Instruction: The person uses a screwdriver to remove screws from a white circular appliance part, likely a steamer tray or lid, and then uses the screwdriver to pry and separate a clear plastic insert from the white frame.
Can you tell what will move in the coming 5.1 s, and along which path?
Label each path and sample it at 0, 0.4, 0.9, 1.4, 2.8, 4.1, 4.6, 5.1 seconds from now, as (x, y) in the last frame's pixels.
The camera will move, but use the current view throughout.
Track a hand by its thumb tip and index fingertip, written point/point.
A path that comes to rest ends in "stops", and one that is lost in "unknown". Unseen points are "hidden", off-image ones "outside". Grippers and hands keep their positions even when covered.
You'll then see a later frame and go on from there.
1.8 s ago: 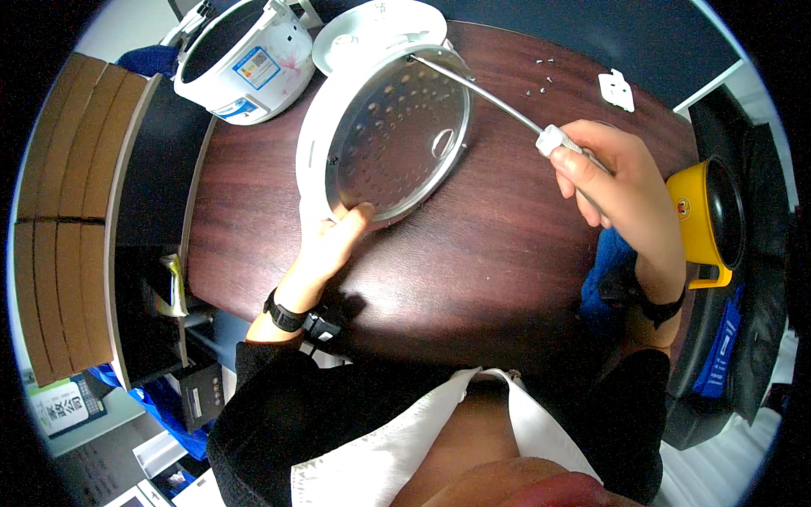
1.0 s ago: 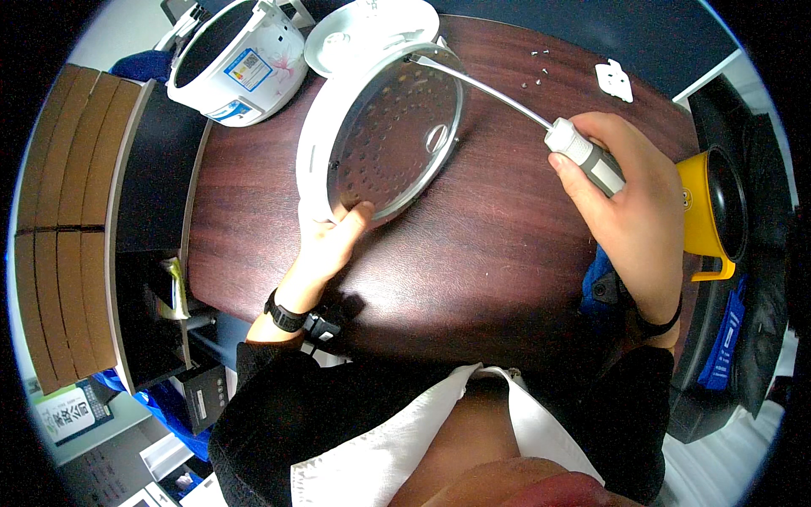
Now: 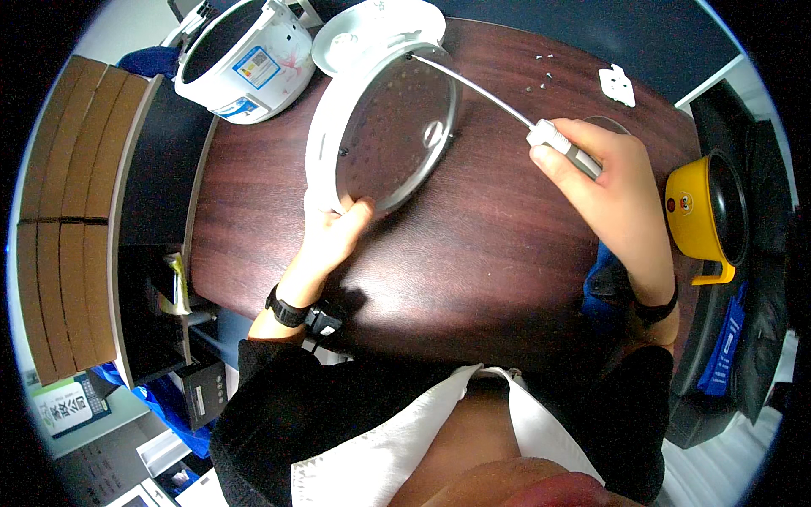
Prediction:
white round cooker lid with dimpled metal plate: (384, 127) (390, 132) (390, 133) (389, 136) (392, 139) (382, 149) (383, 145) (370, 148)
screwdriver with grey and white handle: (523, 120) (537, 123) (546, 125) (543, 134) (523, 141) (501, 143) (493, 141) (461, 187)
left hand: (368, 200)/(362, 203) (372, 191)/(359, 158) (352, 194)/(333, 214) (351, 201)/(338, 217) (370, 185)/(352, 195) (367, 200)/(347, 208) (367, 201)/(359, 141) (358, 183)/(333, 120)
right hand: (538, 154)/(550, 147) (555, 157)/(566, 136) (566, 158)/(579, 133) (561, 167)/(573, 143) (537, 169)/(543, 179) (511, 170)/(526, 191) (500, 174)/(509, 191) (491, 216)/(501, 190)

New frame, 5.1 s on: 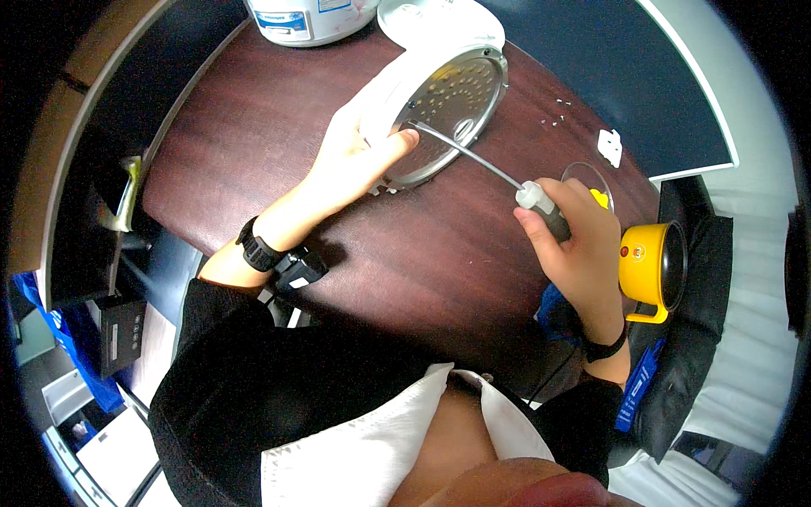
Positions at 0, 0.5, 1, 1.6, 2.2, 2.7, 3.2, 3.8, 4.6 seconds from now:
white round cooker lid with dimpled metal plate: (438, 112) (443, 114) (435, 108) (433, 100) (434, 101) (434, 102) (443, 122) (462, 155) (491, 166)
screwdriver with grey and white handle: (507, 179) (514, 178) (487, 202) (486, 200) (502, 187) (486, 211) (553, 115) (498, 61) (542, 114)
left hand: (414, 138)/(412, 71) (408, 147)/(416, 79) (404, 148)/(408, 75) (405, 143)/(410, 70) (407, 141)/(411, 70) (406, 142)/(407, 70) (410, 143)/(407, 72) (425, 167)/(439, 108) (445, 174)/(453, 127)
right hand: (525, 211)/(539, 193) (526, 214)/(543, 191) (496, 238)/(498, 238) (502, 236)/(506, 229) (516, 223)/(531, 200) (512, 220)/(482, 257) (551, 153)/(576, 150) (512, 104)/(514, 89) (543, 154)/(552, 136)

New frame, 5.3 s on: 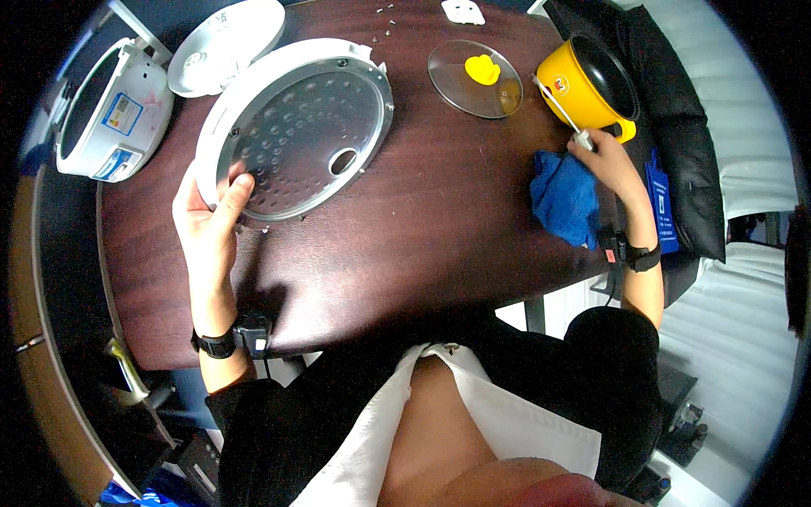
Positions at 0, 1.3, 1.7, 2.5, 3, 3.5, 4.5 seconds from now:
white round cooker lid with dimpled metal plate: (297, 129) (334, 97) (304, 93) (265, 96) (256, 98) stops
screwdriver with grey and white handle: (573, 127) outside outside outside (402, 8) stops
left hand: (245, 179)/(226, 149) (283, 165)/(256, 116) (267, 163)/(245, 143) (247, 158)/(234, 145) (242, 161)/(226, 147) (241, 157)/(229, 144) (246, 174)/(245, 174)
right hand: (569, 146)/(575, 145) (383, 27)/(394, 7) (370, 7)/(385, 9) outside (449, 23)/outside (454, 12)/outside (453, 30)/outside

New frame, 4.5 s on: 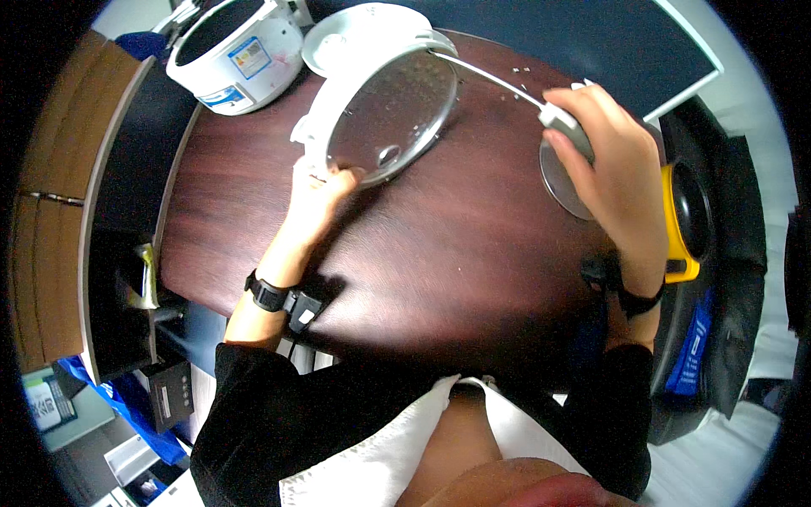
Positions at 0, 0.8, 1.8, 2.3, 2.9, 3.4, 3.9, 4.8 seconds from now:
screwdriver with grey and white handle: (530, 99) (522, 96) (521, 123) (524, 121) (520, 114) (522, 116) (514, 99) (529, 92)
left hand: (353, 173)/(351, 172) (347, 166)/(339, 173) (352, 168)/(340, 178) (364, 173)/(351, 176) (348, 174)/(337, 175) (358, 172)/(352, 174) (351, 172)/(352, 155) (364, 177)/(363, 154)
right hand: (556, 132)/(558, 102) (538, 123)/(552, 105) (529, 152)/(533, 148) (539, 155)/(555, 137) (531, 144)/(549, 126) (509, 125)/(539, 132) (496, 98)/(522, 125) (515, 93)/(541, 99)

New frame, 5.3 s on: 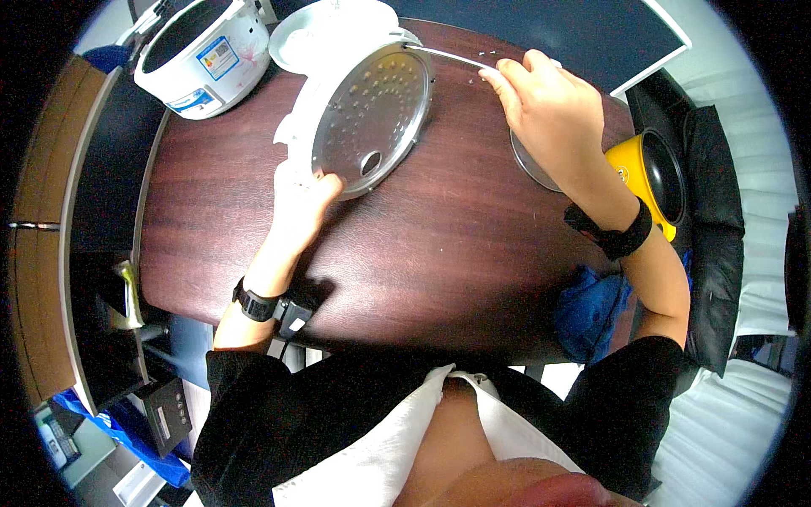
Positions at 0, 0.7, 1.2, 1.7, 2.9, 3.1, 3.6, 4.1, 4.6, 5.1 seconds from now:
white round cooker lid with dimpled metal plate: (361, 114) (353, 109) (371, 119) (388, 134) (379, 127) stops
screwdriver with grey and white handle: (504, 77) (486, 80) (503, 70) (484, 84) (507, 79) (509, 121) (516, 108) (505, 108) stops
left hand: (332, 183)/(333, 147) (341, 156)/(330, 161) (343, 163)/(332, 141) (333, 170)/(330, 164) (345, 163)/(331, 137) (343, 164)/(332, 142) (340, 156)/(326, 139) (342, 156)/(325, 121) (346, 176)/(326, 123) (350, 181)/(333, 128)
right hand: (489, 77)/(514, 83) (467, 79)/(482, 90) (471, 70)/(483, 72) (435, 100)/(451, 85) (494, 88)/(501, 82) (496, 122)/(507, 117) (504, 111)/(519, 117) (494, 111)/(514, 117) (499, 115)/(521, 120) (483, 114)/(503, 126)

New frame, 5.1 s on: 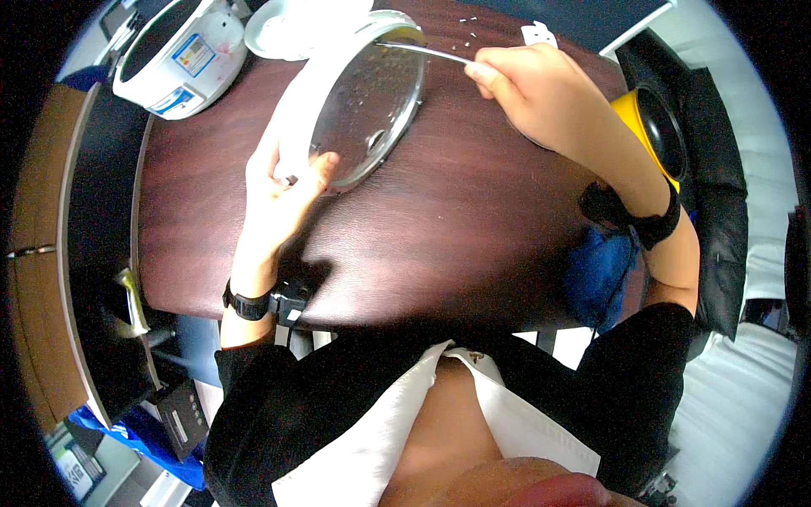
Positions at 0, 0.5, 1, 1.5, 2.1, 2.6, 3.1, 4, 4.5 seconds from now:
white round cooker lid with dimpled metal plate: (355, 101) (359, 97) (354, 98) (348, 100) (351, 102) (356, 113) (327, 103) (328, 94) (319, 88)
screwdriver with grey and white handle: (492, 70) (499, 100) (490, 62) (468, 78) (467, 82) (434, 85) (425, 90) (425, 89) (417, 116)
left hand: (332, 159)/(309, 106) (331, 152)/(307, 104) (333, 154)/(291, 80) (332, 156)/(290, 81) (343, 184)/(303, 97) (335, 160)/(309, 99) (315, 142)/(279, 94) (316, 146)/(281, 97) (311, 151)/(280, 92)
right hand: (470, 72)/(495, 85) (469, 79)/(486, 105) (468, 69)/(506, 70) (445, 80)/(476, 98) (442, 79)/(470, 100) (407, 85)/(432, 88) (399, 93)/(434, 103) (403, 89)/(439, 98) (385, 107)/(429, 143)

